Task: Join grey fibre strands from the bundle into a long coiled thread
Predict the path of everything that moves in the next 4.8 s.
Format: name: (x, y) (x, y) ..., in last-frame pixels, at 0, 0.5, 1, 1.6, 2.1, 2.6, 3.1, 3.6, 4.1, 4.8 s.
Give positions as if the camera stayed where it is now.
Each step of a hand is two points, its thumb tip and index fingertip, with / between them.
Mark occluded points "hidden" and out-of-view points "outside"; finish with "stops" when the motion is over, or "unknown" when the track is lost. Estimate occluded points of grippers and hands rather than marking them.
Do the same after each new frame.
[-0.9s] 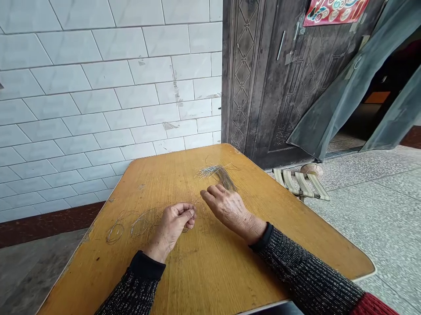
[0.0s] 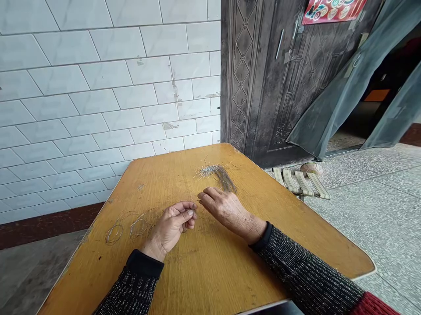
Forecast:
left hand: (196, 213)/(196, 210) (196, 213)/(198, 211) (193, 205)/(193, 210) (196, 208)/(196, 213) (200, 211)/(198, 214) (201, 212)/(199, 214) (201, 212)/(198, 214) (202, 212)/(199, 215) (200, 210)/(197, 213) (191, 203)/(193, 205)
right hand: (203, 201)/(203, 202) (206, 202)/(207, 206) (210, 192)/(207, 188) (203, 197)/(203, 194) (205, 195)/(207, 192) (208, 192)/(211, 188) (210, 190)/(213, 186) (212, 186)/(213, 184) (216, 182)/(216, 180) (199, 201)/(204, 205)

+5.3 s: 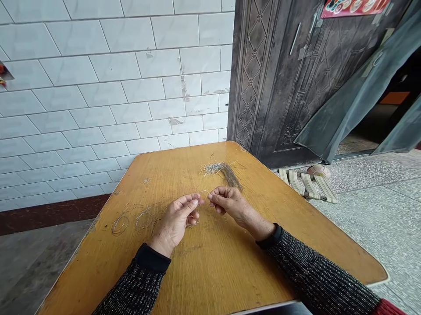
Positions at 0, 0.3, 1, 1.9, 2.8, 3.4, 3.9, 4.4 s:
long coiled grey fibre thread: (200, 205) (198, 207) (197, 210) (196, 213) (198, 212) (193, 214) (191, 214) (187, 220)
left hand: (199, 201)/(200, 199) (199, 202)/(198, 199) (193, 206)/(198, 204) (196, 199)/(200, 203) (200, 204)/(198, 207) (196, 199)/(194, 203) (190, 194)/(194, 198) (171, 188)/(176, 190)
right hand: (207, 195)/(213, 203) (204, 200)/(211, 204) (205, 207)/(206, 207) (207, 200)/(209, 203) (208, 197)/(208, 201) (203, 200)/(209, 207) (204, 198)/(212, 207) (201, 209)/(209, 219)

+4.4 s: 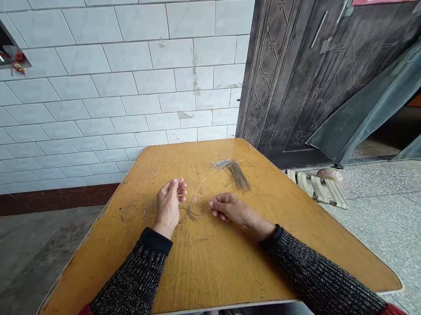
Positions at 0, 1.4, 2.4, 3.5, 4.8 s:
left hand: (179, 180)/(183, 182) (196, 186)/(201, 192) (200, 191)/(205, 197) (207, 194)/(210, 191) (199, 191)/(199, 185)
right hand: (207, 203)/(215, 212) (250, 167)/(249, 172) (247, 164)/(247, 162) (215, 185)/(216, 194) (217, 191)/(221, 202)

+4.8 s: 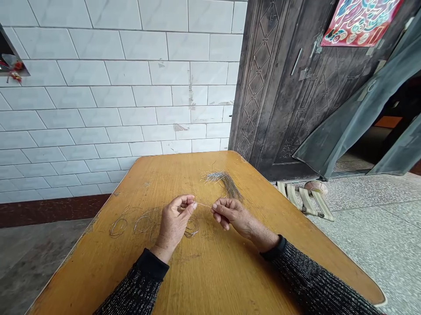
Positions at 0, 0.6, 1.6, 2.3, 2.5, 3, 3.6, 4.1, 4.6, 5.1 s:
single grey fibre strand: (205, 206) (201, 206) (199, 210) (201, 211) (201, 211) (203, 215) (201, 204) (199, 209) stops
left hand: (194, 204)/(194, 198) (193, 201)/(190, 197) (189, 199)/(187, 198) (190, 200)/(188, 199) (191, 201)/(189, 201) (191, 201)/(190, 197) (193, 203)/(191, 198) (189, 202)/(188, 197) (202, 210)/(202, 204) (201, 210)/(202, 200)
right hand: (211, 204)/(216, 216) (208, 211)/(212, 221) (213, 206)/(206, 214) (214, 204)/(209, 216) (217, 199)/(212, 210) (212, 203)/(211, 212) (210, 205)/(209, 214) (207, 211)/(207, 220) (202, 211)/(202, 217) (201, 210)/(197, 208)

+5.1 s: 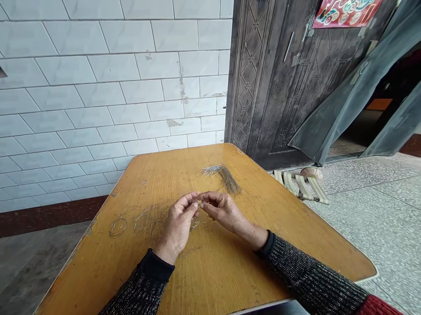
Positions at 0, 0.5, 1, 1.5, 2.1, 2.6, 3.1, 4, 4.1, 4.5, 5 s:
single grey fibre strand: (199, 203) (200, 202) (206, 199) (207, 199) (208, 197) (209, 197) (211, 209) (208, 204) (208, 203) (208, 203) (209, 192)
left hand: (199, 204)/(199, 194) (200, 204)/(200, 195) (199, 201)/(203, 206) (201, 205)/(197, 213) (199, 204)/(200, 209) (200, 203)/(201, 210) (201, 204)/(203, 210) (198, 203)/(198, 205) (198, 203)/(197, 206) (196, 202)/(197, 205) (190, 196)/(194, 197)
right hand: (198, 204)/(195, 203) (199, 201)/(200, 205) (211, 190)/(215, 196) (212, 190)/(216, 196) (216, 190)/(219, 194) (217, 188)/(220, 192) (214, 188)/(219, 194) (215, 191)/(215, 195) (215, 192)/(215, 195) (215, 194)/(218, 196) (216, 199)/(221, 203)

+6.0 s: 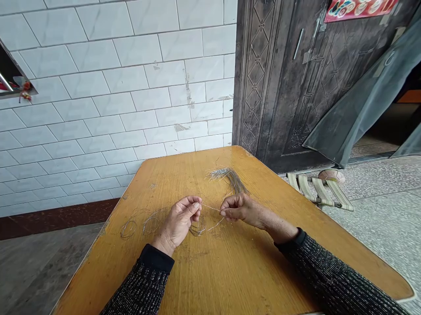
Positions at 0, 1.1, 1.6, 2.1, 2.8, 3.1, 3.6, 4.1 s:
left hand: (200, 205)/(201, 203) (197, 201)/(197, 198) (197, 200)/(198, 199) (196, 199)/(196, 203) (203, 205)/(202, 211) (204, 206)/(202, 214) (199, 201)/(198, 207) (202, 203)/(200, 209)
right hand: (219, 214)/(225, 217) (219, 212)/(223, 214) (218, 211)/(224, 213) (216, 210)/(223, 213) (212, 212)/(207, 214) (211, 212)/(206, 216) (213, 207)/(210, 209) (203, 225)/(206, 228)

